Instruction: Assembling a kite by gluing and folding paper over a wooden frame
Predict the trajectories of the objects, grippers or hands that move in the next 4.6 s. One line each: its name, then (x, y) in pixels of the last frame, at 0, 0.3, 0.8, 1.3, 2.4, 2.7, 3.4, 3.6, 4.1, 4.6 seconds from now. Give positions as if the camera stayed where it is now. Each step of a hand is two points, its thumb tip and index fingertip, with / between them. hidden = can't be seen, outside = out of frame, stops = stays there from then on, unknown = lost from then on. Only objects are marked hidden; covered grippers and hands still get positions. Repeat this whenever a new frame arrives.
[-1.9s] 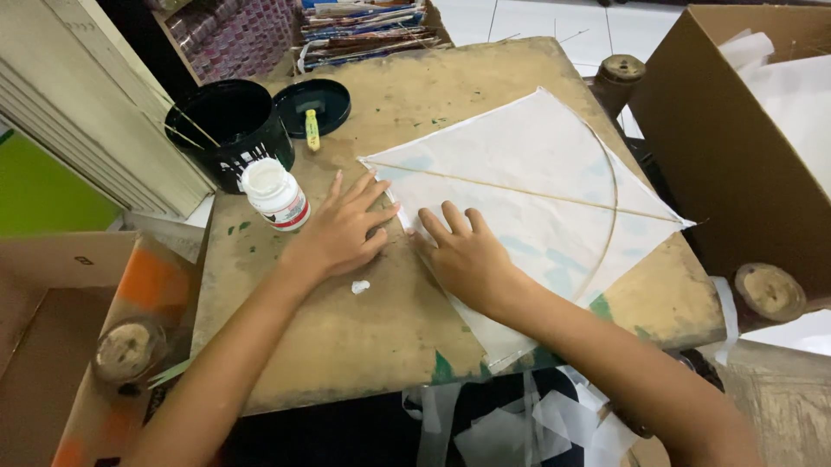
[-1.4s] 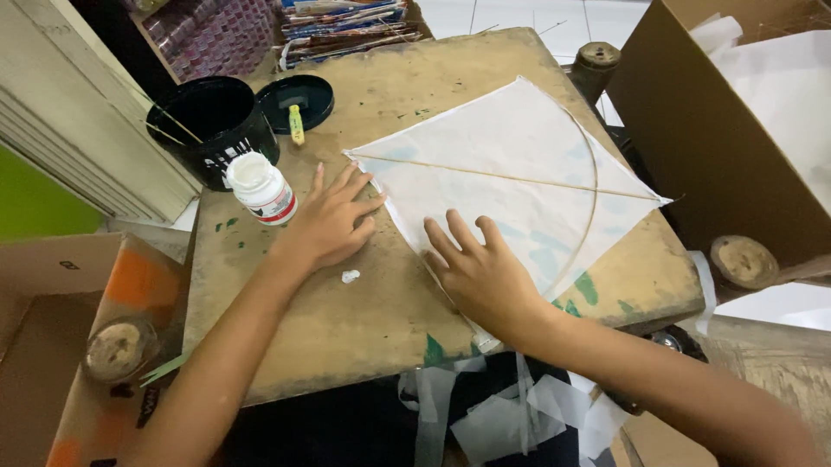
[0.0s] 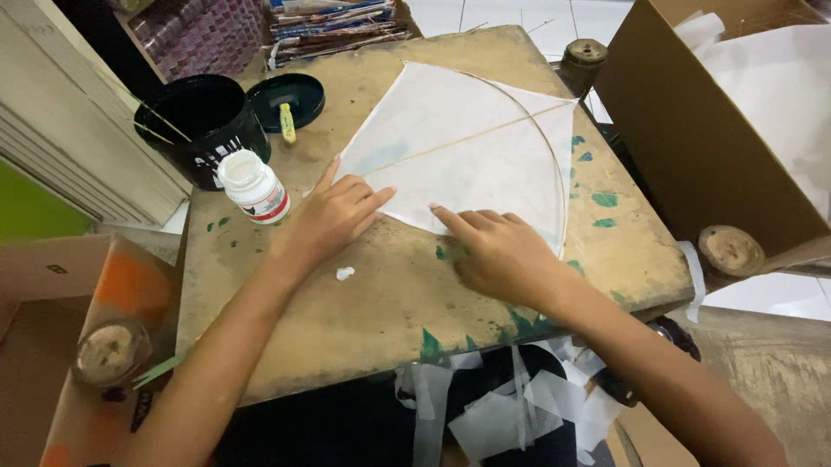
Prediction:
white paper kite with wooden frame: (467, 149) (466, 148) (466, 144) (466, 146) (470, 152) (470, 162) (453, 163) (451, 164) (452, 152) (450, 154)
left hand: (380, 214)/(388, 193) (379, 208)/(389, 186) (380, 210)/(389, 178) (401, 206)/(394, 163) (401, 206)/(372, 156) (377, 183)/(357, 131) (428, 271)/(437, 256) (429, 265)/(431, 255) (418, 256)/(418, 237) (422, 265)/(434, 250)
right hand: (468, 259)/(437, 208) (446, 238)/(426, 197) (436, 227)/(429, 193) (446, 227)/(438, 190) (541, 276)/(514, 221) (527, 298)/(497, 242) (480, 288)/(446, 259) (481, 284)/(447, 260) (479, 268)/(454, 214) (473, 264)/(438, 218)

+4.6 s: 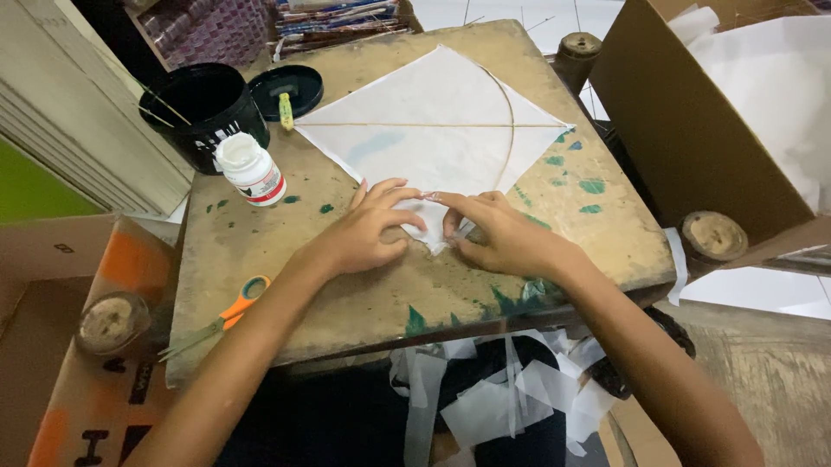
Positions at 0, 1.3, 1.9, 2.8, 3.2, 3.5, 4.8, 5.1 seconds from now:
white glue jar with red label: (251, 170) (251, 170) (251, 170) (251, 170) (251, 170) (251, 170) (251, 163) (267, 159)
left hand: (412, 246)/(424, 232) (424, 248)/(422, 221) (431, 247)/(412, 196) (430, 253)/(412, 183) (398, 204)/(392, 154) (367, 178)/(370, 135) (270, 191)/(234, 144) (283, 181)/(258, 134)
right hand: (459, 244)/(426, 198) (450, 240)/(428, 202) (438, 236)/(444, 171) (433, 235)/(444, 164) (434, 231)/(428, 183) (437, 206)/(426, 174) (264, 169)/(238, 142) (300, 168)/(275, 147)

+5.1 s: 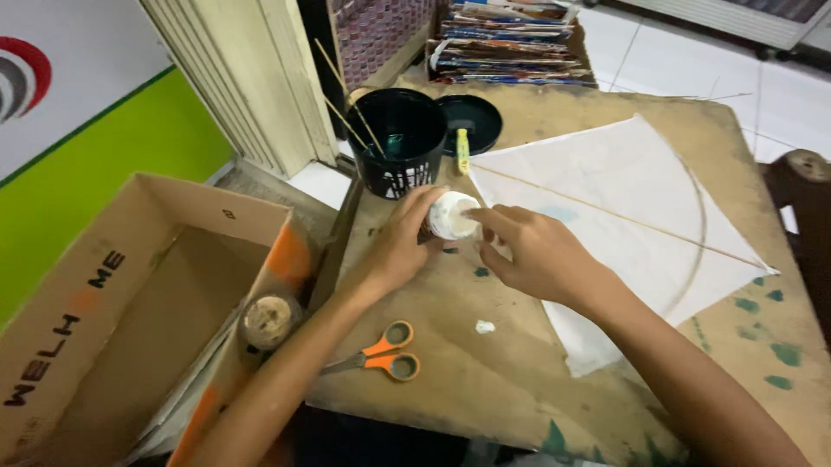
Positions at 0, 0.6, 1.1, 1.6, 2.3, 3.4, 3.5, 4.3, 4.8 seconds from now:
white glue jar with red label: (448, 217) (488, 229) (483, 238) (487, 246) (494, 241) (484, 247) (484, 246) (487, 247) (464, 228)
left hand: (456, 243)/(448, 190) (463, 240)/(498, 211) (472, 258)/(489, 215) (475, 264)/(494, 228) (489, 267)/(496, 220) (491, 277)/(492, 223) (494, 284)/(496, 222) (492, 273)/(498, 227) (473, 254)/(456, 203)
right hand: (489, 249)/(470, 219) (524, 288)/(503, 249) (525, 288)/(503, 249) (530, 294)/(510, 269) (536, 305)/(497, 263) (535, 290)/(496, 257) (533, 285)/(497, 255) (533, 273)/(498, 248) (553, 249)/(524, 218)

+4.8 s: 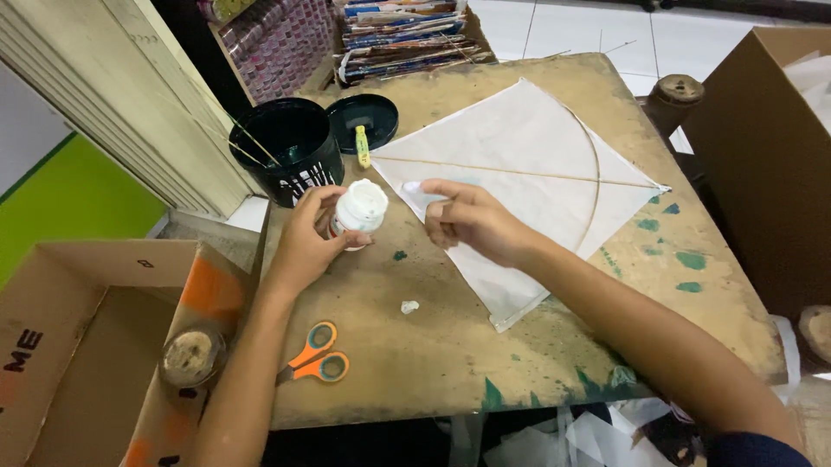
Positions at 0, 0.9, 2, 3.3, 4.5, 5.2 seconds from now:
white paper kite with wooden frame: (519, 185) (517, 187) (516, 189) (520, 200) (544, 165) (548, 157)
left hand: (370, 237)/(345, 192) (427, 253)/(448, 222) (429, 269)/(444, 221) (432, 280)/(438, 227) (487, 273)/(501, 242) (534, 245)/(548, 224)
right hand: (436, 211)/(409, 190) (478, 271)/(459, 260) (522, 336)/(497, 313) (471, 345)/(472, 291) (635, 275)/(607, 242) (585, 271)/(587, 224)

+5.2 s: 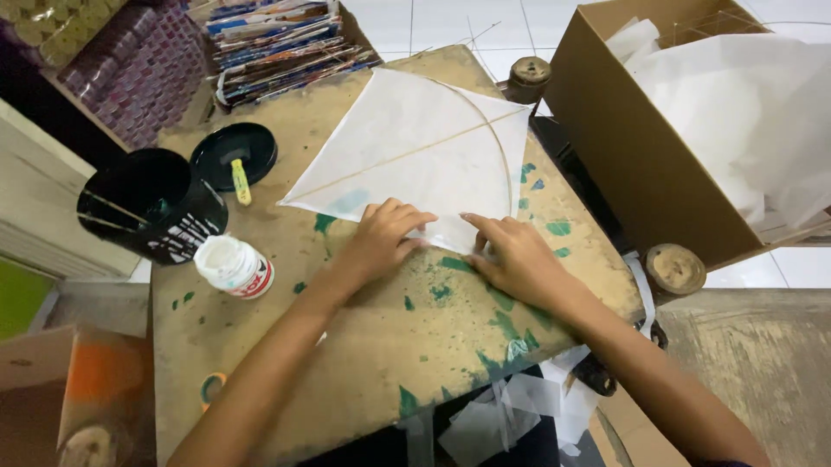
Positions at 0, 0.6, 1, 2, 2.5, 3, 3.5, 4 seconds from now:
white paper kite with wooden frame: (422, 158) (421, 155) (422, 157) (417, 152) (413, 156) (405, 175) stops
white glue jar with red label: (235, 267) (235, 267) (235, 267) (235, 267) (235, 267) (235, 267) (238, 266) (257, 268)
left hand: (426, 244)/(433, 221) (419, 233)/(432, 209) (442, 239)/(431, 197) (440, 235)/(430, 189) (445, 237)/(432, 184) (293, 268)/(290, 233) (202, 290)/(181, 261) (251, 300)/(219, 246)
right hand: (470, 260)/(462, 217) (471, 254)/(467, 217) (480, 250)/(472, 222) (486, 244)/(478, 222) (482, 241)/(471, 224) (420, 266)/(398, 248) (264, 272)/(236, 258) (262, 307)/(234, 280)

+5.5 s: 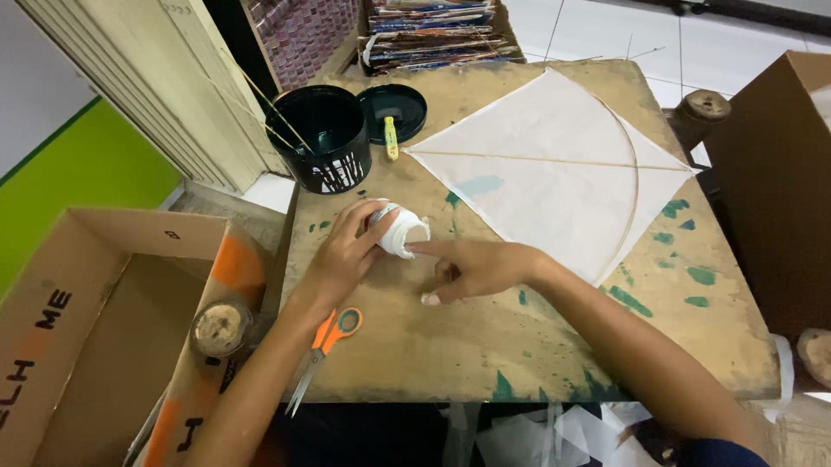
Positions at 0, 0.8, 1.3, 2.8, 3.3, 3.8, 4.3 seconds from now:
white glue jar with red label: (396, 230) (395, 223) (385, 213) stops
left hand: (390, 243)/(397, 213) (381, 240)/(388, 205) (402, 229)/(354, 168) (524, 280)/(555, 255) (523, 282)/(553, 249) stops
right hand: (432, 300)/(400, 246) (444, 283)/(411, 242) (538, 276)/(521, 235) (568, 349)/(574, 301) (550, 336)/(558, 286) (566, 337)/(574, 284) (574, 358)/(575, 305)

